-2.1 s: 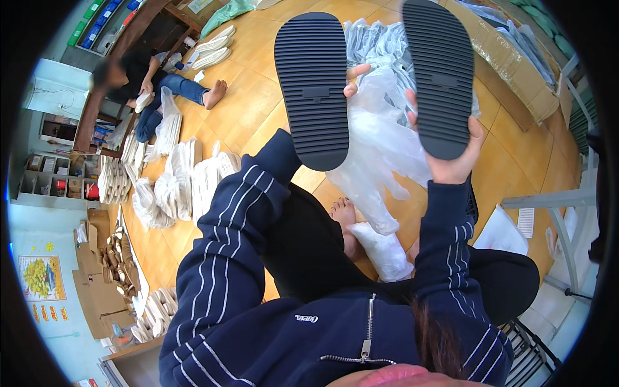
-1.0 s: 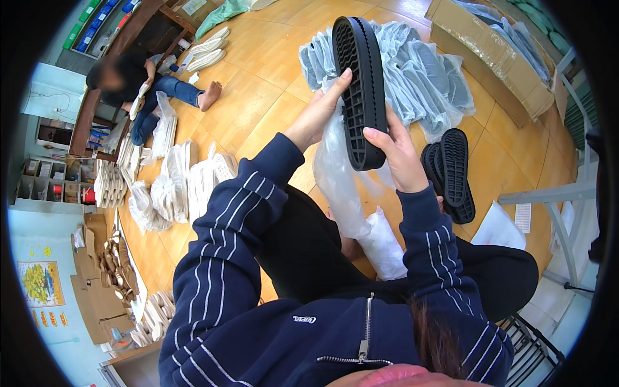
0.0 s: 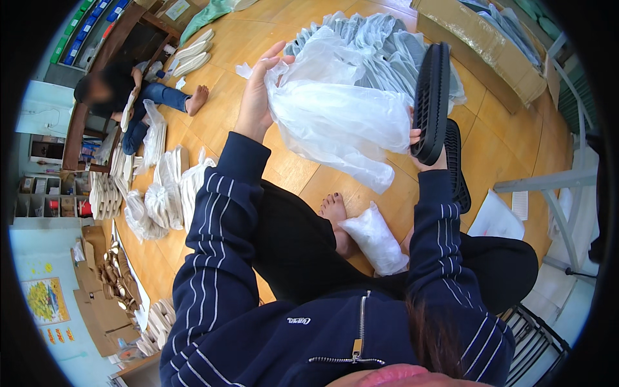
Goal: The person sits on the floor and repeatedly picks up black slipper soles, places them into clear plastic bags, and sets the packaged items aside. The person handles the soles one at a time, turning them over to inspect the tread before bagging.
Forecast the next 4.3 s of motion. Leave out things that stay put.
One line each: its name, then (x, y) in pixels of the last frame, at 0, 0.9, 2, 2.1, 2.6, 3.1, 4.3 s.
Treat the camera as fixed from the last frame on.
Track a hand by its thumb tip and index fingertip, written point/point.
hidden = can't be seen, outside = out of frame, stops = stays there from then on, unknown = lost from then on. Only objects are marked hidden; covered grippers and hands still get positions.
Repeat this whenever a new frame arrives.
black slipper sole: (433, 104) (463, 102) (416, 89) (421, 84) (436, 90) (291, 155) (433, 88)
black slipper sole: (422, 101) (473, 105) (427, 90) (435, 85) (464, 93) (275, 176) (452, 88)
clear plastic bag: (324, 73) (272, 83) (322, 123) (324, 112) (336, 148) hidden (314, 123)
bunch of loose clear plastic bags: (343, 126) (380, 126) (426, 123) (410, 117) (405, 119) (374, 130) (394, 111)
left hand: (273, 59)/(284, 47) (246, 61)/(244, 63) (314, 86)/(317, 83) (315, 81)/(318, 81) (340, 83)/(354, 102) (347, 78)/(369, 94) (317, 64)/(312, 76)
right hand: (436, 114)/(415, 111) (472, 111)/(454, 107) (436, 96)/(415, 98) (438, 101)/(413, 104) (436, 120)/(407, 111) (349, 178)/(305, 172) (442, 110)/(422, 104)

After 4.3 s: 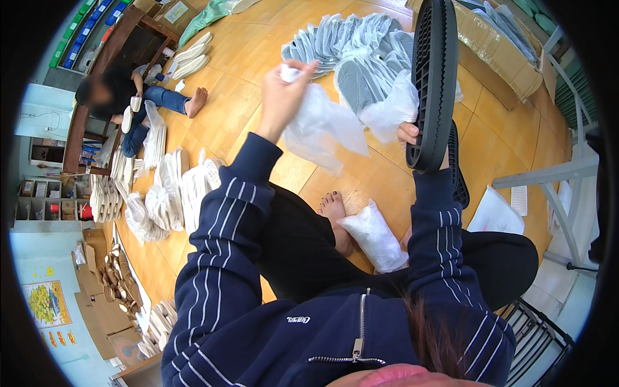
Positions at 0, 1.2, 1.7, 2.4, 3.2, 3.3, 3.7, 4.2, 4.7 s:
black slipper sole: (429, 85) (409, 93) (380, 87) (364, 130) (385, 99) (381, 104) (366, 128) (367, 136) (505, 6)
black slipper sole: (448, 85) (420, 95) (402, 105) (376, 121) (374, 129) (374, 130) (373, 134) (372, 140) (511, 9)
clear plastic bag: (314, 121) (358, 92) (339, 97) (329, 102) (381, 75) (375, 70) (372, 131) (367, 133) (507, 6)
bunch of loose clear plastic bags: (392, 108) (348, 155) (318, 137) (301, 125) (354, 159) (349, 164) (344, 173) (338, 165) (352, 149)
left hand: (316, 64)/(312, 75) (326, 75)/(334, 67) (324, 99)/(329, 79) (350, 121)/(371, 94) (373, 130)/(375, 120) (366, 113)/(363, 105) (345, 97)/(338, 98) (363, 108)/(358, 108) (340, 79)/(337, 85)
right hand: (439, 106)/(419, 101) (428, 102)/(403, 101) (388, 104)/(396, 99) (369, 137)/(383, 107) (412, 104)/(406, 102) (417, 101)/(398, 102) (399, 109)/(397, 113) (362, 138)/(374, 131) (495, 18)/(492, 17)

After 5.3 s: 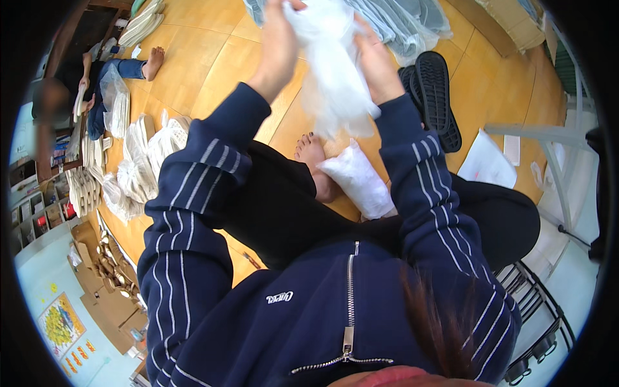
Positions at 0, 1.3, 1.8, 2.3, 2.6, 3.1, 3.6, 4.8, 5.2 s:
bunch of loose clear plastic bags: (334, 68) (459, 59) (408, 39) hidden hidden hidden hidden hidden hidden
stuffed white plastic bag: (360, 181) (378, 116) (335, 50) (295, 57) (321, 55) (352, 54) hidden (349, 131) (362, 129)
left hand: outside/(301, 9) (364, 96)/(371, 87) (298, 23)/(302, 20) outside (302, 12)/outside (329, 30)/(329, 13) (294, 3)/outside (296, 32)/(299, 13) (278, 18)/(276, 9)
right hand: (342, 32)/(338, 13) (503, 57)/(482, 38) outside outside (305, 15)/(299, 1) (320, 39)/(317, 29) unknown

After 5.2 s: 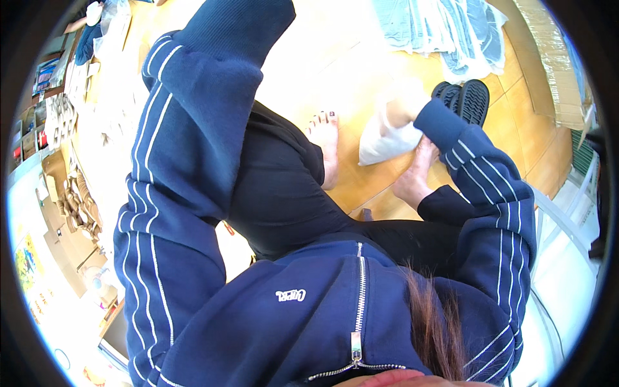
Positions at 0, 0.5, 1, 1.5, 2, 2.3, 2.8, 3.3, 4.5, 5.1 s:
stuffed white plastic bag: (389, 131) (365, 154) stops
black slipper sole: hidden hidden (389, 29) (391, 36) (392, 26) (378, 17) (363, 9) outside (377, 34) (387, 5)
clear plastic bag: hidden hidden (387, 32) (387, 39) (392, 29) (378, 20) (362, 12) outside (367, 28) outside
right hand: (382, 130)/(389, 126) (381, 49)/(393, 40) (384, 43)/(393, 52) (404, 49)/(402, 44) (412, 38)/(408, 19) (415, 43)/(370, 28) (376, 41)/(357, 31) (389, 45)/(360, 37) (434, 67)/(417, 50) (433, 57)/(418, 39)

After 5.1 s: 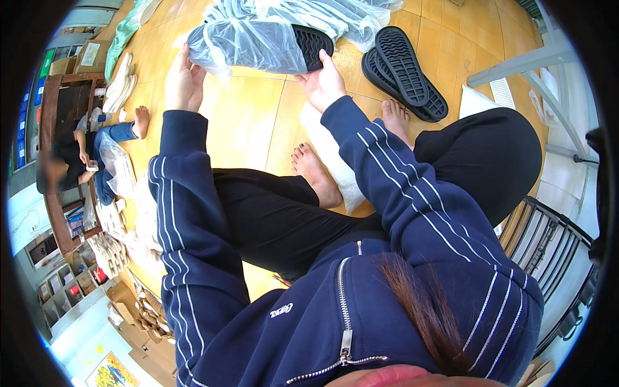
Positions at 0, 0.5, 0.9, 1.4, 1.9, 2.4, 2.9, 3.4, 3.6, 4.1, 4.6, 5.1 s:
black slipper sole: (261, 47) (271, 50) (272, 66) (232, 62) (208, 54) (187, 71) (209, 64) (223, 46) (269, 18) outside outside (326, 17)
clear plastic bag: (242, 47) (197, 72) (191, 89) (249, 102) (273, 89) (269, 94) (306, 70) (277, 31) (235, 46) (257, 35) outside hidden
black slipper sole: (401, 66) (401, 66) (401, 66) (402, 62) (357, 36) (241, 23) (214, 54) (233, 25) (251, 14) outside outside (342, 9)
left hand: (184, 47)/(193, 42) (136, 88)/(141, 82) (258, 86)/(235, 41) (196, 27)/(230, 30) (198, 35)/(224, 22) (199, 43)/(196, 25) (173, 44)/(230, 28) (206, 25)/(215, 29) (214, 20)/(231, 13) (256, 44)/(259, 41) outside outside
right hand: (322, 50)/(304, 47) (319, 43)/(307, 43) (300, 35)/(293, 49) (396, 82)/(419, 68) (360, 40)/(357, 41) (311, 25)/(259, 30) (230, 90)/(228, 52) (245, 77)/(250, 54) (294, 33)/(285, 27) outside/(321, 10) outside outside

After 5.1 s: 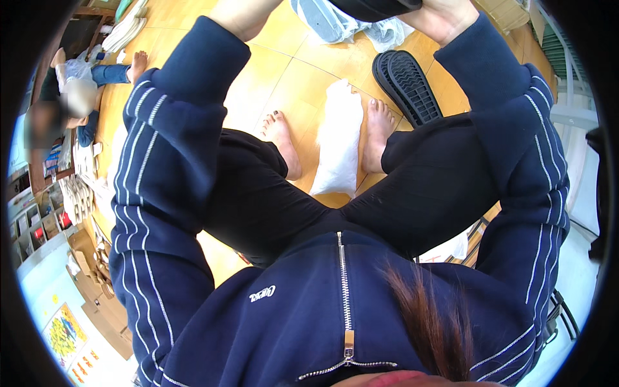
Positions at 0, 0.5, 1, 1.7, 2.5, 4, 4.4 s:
black slipper sole: (368, 8) hidden hidden (355, 16) outside hidden hidden
left hand: outside outside outside outside outside (94, 58)/(244, 67) (113, 41)/(219, 35)
right hand: outside outside outside outside outside outside (335, 36)/(346, 23)

